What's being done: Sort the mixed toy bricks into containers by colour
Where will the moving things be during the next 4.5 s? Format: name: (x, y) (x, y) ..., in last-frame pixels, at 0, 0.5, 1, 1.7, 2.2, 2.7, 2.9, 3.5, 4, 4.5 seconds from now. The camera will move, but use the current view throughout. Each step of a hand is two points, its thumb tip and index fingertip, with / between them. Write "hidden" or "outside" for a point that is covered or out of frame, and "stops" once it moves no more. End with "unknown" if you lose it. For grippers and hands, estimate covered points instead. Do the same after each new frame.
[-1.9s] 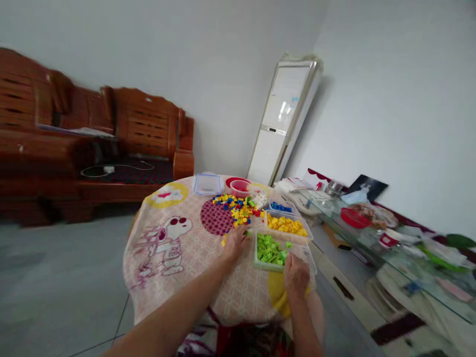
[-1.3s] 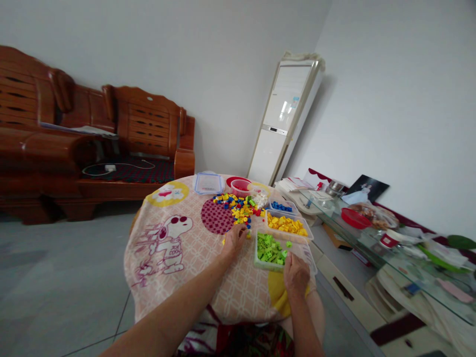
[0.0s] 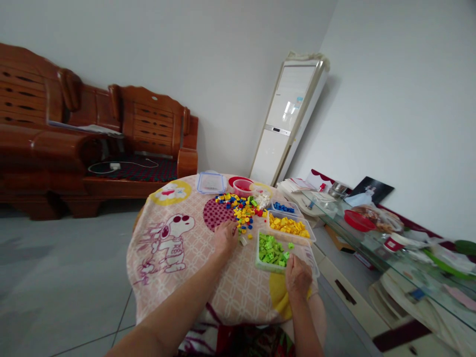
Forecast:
green toy brick: (237, 239) (237, 239) (237, 239) (237, 239) (237, 239) (237, 239) (237, 239) (237, 239) (237, 238) (265, 246)
left hand: (237, 229)/(240, 227) (234, 232)/(236, 232) (236, 229)/(238, 230) (249, 238)/(254, 234) (231, 233)/(236, 231) (225, 230)/(229, 228) (226, 233)/(230, 230) (234, 234)/(238, 231) (240, 239)/(242, 234) (265, 250)/(270, 238)

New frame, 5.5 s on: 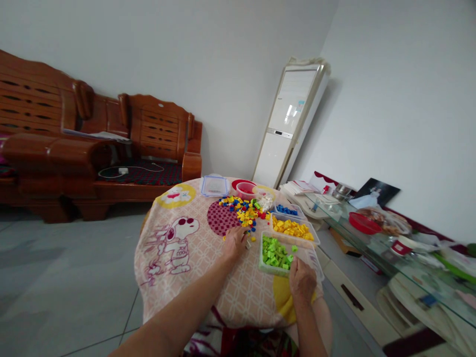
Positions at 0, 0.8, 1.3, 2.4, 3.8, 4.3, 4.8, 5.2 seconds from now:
yellow toy brick: (253, 239) hidden hidden (271, 220) hidden hidden hidden hidden
yellow toy brick: (225, 238) (225, 238) (225, 238) (225, 238) (228, 232) (274, 222) hidden hidden
left hand: (247, 236)/(250, 232) (259, 245)/(265, 240) (251, 246)/(257, 241) (271, 224)/(276, 219) (235, 231)/(237, 229) (273, 225)/(278, 219) (236, 241)/(236, 233) (229, 241)/(232, 234)

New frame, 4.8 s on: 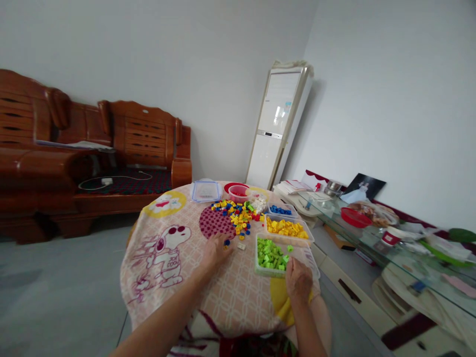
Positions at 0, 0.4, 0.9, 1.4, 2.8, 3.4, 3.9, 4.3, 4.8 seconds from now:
yellow toy brick: (223, 247) (221, 244) (243, 237) hidden hidden hidden hidden hidden hidden
yellow toy brick: hidden hidden hidden hidden hidden (233, 231) (260, 222) hidden hidden
left hand: (231, 246)/(231, 238) (224, 246)/(226, 239) (247, 240)/(250, 235) (269, 250)/(272, 236) (241, 230)/(246, 225) (236, 234)/(236, 229) (261, 225)/(262, 221) (253, 224)/(256, 220) (243, 238)/(245, 234)

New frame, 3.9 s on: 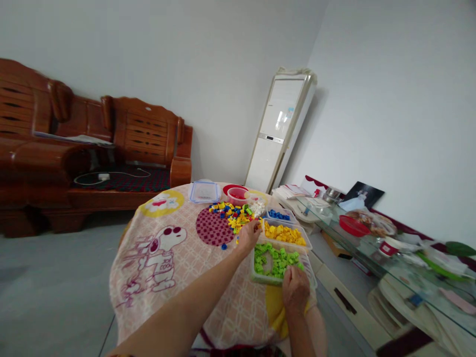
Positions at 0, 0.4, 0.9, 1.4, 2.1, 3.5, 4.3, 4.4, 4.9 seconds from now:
left hand: (258, 230)/(260, 226) (251, 229)/(254, 225) (240, 242)/(242, 238) (238, 234)/(240, 235) (255, 229)/(257, 218) (235, 237)/(238, 233) (261, 230)/(265, 225) (268, 231)/(272, 224) (235, 227)/(238, 221)

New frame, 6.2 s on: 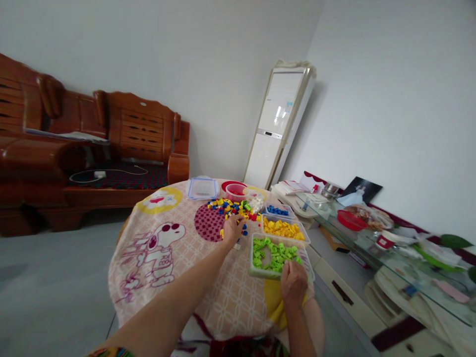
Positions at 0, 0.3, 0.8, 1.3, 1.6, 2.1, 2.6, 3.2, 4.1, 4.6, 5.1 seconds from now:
yellow toy brick: (239, 222) (264, 221) hidden hidden hidden hidden hidden hidden hidden hidden hidden
yellow toy brick: hidden hidden hidden hidden hidden hidden (232, 223) (243, 221) hidden hidden hidden
yellow toy brick: hidden hidden hidden hidden hidden hidden hidden hidden (216, 228) (235, 225) (243, 221)
left hand: (242, 221)/(244, 220) (262, 224)/(265, 214) (228, 228)/(229, 227) (229, 229)/(230, 229) (228, 227)/(229, 227) (231, 230)/(230, 226) (236, 223)/(238, 221) (243, 224)/(249, 219) (220, 228)/(222, 227) (239, 223)/(241, 220) (247, 218)/(245, 214)

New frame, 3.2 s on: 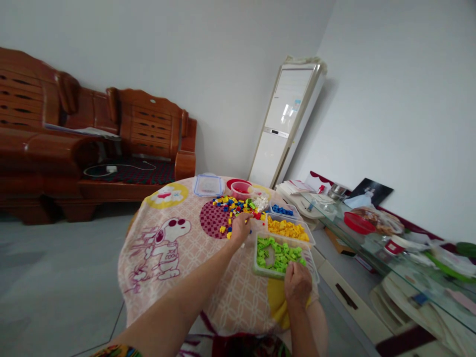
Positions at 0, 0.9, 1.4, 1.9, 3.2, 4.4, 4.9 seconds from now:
yellow toy brick: hidden (220, 225) (239, 223) (247, 220) hidden hidden hidden
left hand: (247, 222)/(253, 218) (224, 225)/(226, 225) (243, 222)/(245, 219) (252, 217)/(249, 212) (261, 223)/(265, 217) (233, 242)/(239, 234) (235, 237)/(232, 237)

